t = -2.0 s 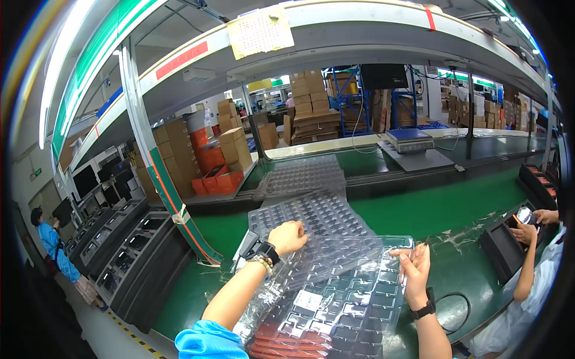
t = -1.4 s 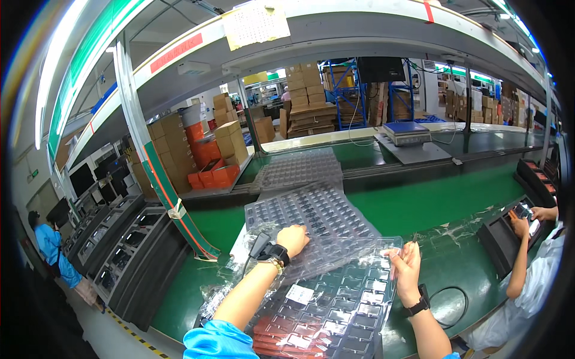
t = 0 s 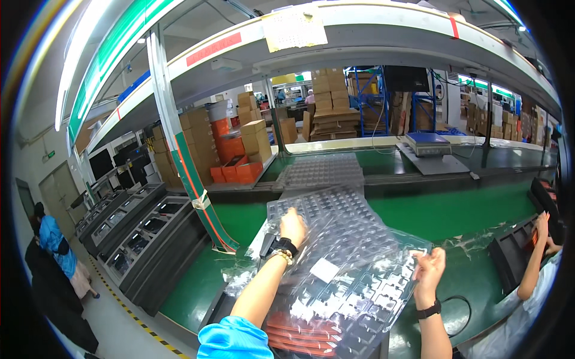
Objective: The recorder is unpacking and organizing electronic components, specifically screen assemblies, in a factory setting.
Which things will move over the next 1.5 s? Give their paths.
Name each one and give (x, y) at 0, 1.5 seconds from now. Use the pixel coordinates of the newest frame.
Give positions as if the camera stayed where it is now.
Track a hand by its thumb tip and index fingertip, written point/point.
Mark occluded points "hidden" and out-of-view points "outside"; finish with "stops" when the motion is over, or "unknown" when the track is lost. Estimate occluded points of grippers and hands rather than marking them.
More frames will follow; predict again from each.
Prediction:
clear plastic tray lid: (352, 292) (426, 245)
clear plastic wrap: (270, 265) (232, 249)
left hand: (298, 217)/(295, 215) (183, 211)/(178, 206)
right hand: (423, 256)/(433, 252) (491, 255)/(492, 256)

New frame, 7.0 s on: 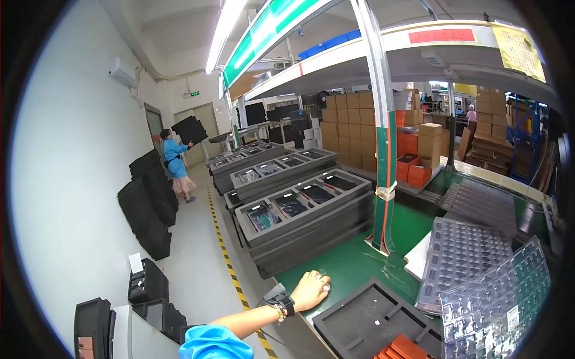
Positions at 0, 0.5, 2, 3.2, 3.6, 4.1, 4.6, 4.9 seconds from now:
clear plastic tray lid: hidden (495, 324) (523, 271) (486, 207) (487, 208) (488, 203) stops
clear plastic wrap: (322, 281) hidden (325, 257) stops
left hand: (329, 290)/(328, 281) (330, 267)/(330, 267) (449, 288)/(450, 289) (460, 212)/(451, 205) (461, 225)/(458, 224) (460, 225)/(458, 222) (460, 225)/(456, 213) (460, 225)/(456, 211)

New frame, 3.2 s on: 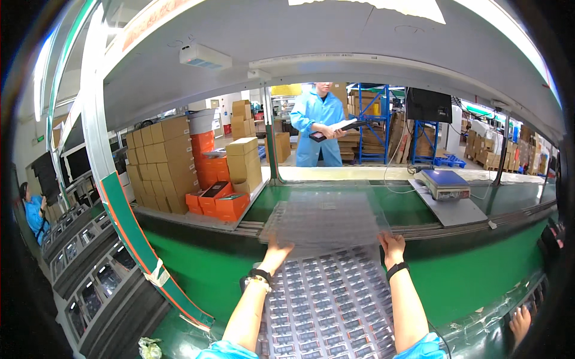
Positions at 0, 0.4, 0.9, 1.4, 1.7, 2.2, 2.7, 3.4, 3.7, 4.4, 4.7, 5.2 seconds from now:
left hand: (290, 243)/(278, 235) (297, 256)/(295, 254) (297, 256)/(293, 252) (296, 256)/(287, 243) (296, 256)/(286, 241) (296, 256)/(291, 245) (297, 256)/(290, 248) (298, 255)/(290, 242) (299, 255)/(291, 243) (297, 253)/(289, 238) (300, 254)/(294, 238) (303, 255)/(298, 237)
right hand: (386, 235)/(389, 235) (387, 242)/(392, 241) (380, 240)/(385, 240) (378, 237)/(385, 242) (382, 237)/(389, 236) (375, 241)/(378, 236) (373, 239)/(375, 237) (371, 239)/(374, 233) (370, 243)/(375, 238) (370, 240)/(376, 236) (370, 240)/(378, 235) (384, 238)/(388, 239)

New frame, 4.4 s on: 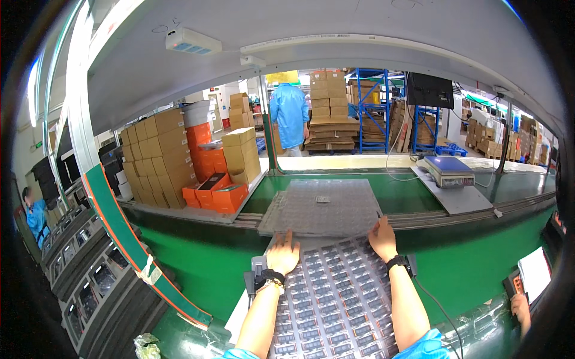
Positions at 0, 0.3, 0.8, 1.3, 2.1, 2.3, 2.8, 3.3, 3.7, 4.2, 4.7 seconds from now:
clear plastic tray lid: (327, 207) (327, 208) (329, 209) (364, 198) (325, 214) (325, 211) (337, 216) (332, 212) (331, 211) (331, 207) (322, 206)
left hand: (297, 245)/(288, 229) (300, 246)/(294, 229) (304, 247)/(298, 228) (306, 249)/(301, 228) (303, 251)/(289, 229) (303, 247)/(296, 231) (305, 247)/(297, 232) (282, 248)/(264, 231) (285, 249)/(270, 232) (284, 244)/(265, 233) (284, 244)/(267, 235)
right hand: (374, 229)/(379, 225) (373, 230)/(381, 223) (388, 226)/(392, 228) (397, 216)/(401, 219) (330, 239)/(336, 237) (355, 234)/(360, 227) (374, 230)/(379, 224) (360, 235)/(360, 234) (362, 240)/(369, 224) (374, 235)/(390, 225) (367, 229)/(373, 221)

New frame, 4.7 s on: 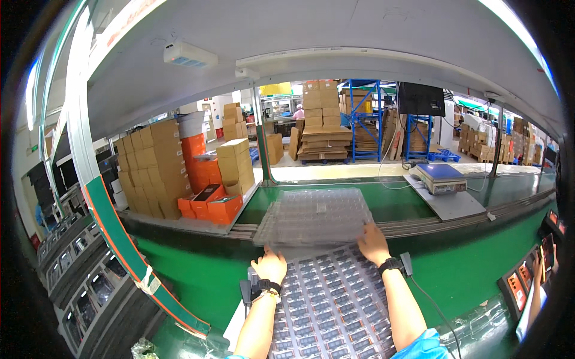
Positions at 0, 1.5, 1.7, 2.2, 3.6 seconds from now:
stack of filled component trays: (327, 303) (330, 315) (331, 318) (322, 325) (331, 325)
thin metal tweezers: hidden (425, 282) (435, 297) (425, 323) hidden
left hand: (279, 254)/(263, 245) (284, 278)/(272, 256) (276, 317)/(257, 290) (251, 335)/(243, 312) outside/(364, 350)
right hand: (361, 237)/(367, 229) (414, 296)/(426, 286) (422, 314)/(433, 310) (413, 335)/(419, 336) (383, 358)/(388, 358)

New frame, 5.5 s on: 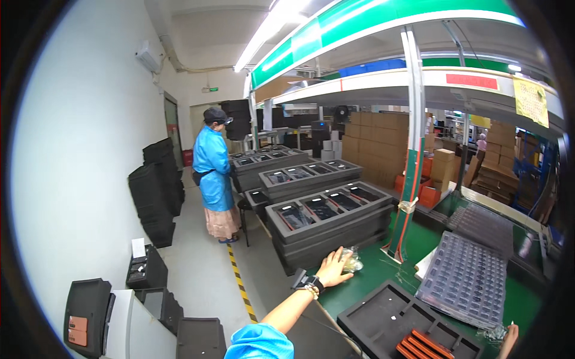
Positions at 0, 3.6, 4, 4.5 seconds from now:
clear plastic wrap: (350, 261) (372, 267) hidden hidden
left hand: (352, 276)/(352, 252) (374, 269)/(371, 264) (378, 267)/(375, 267) (364, 254)/(364, 253)

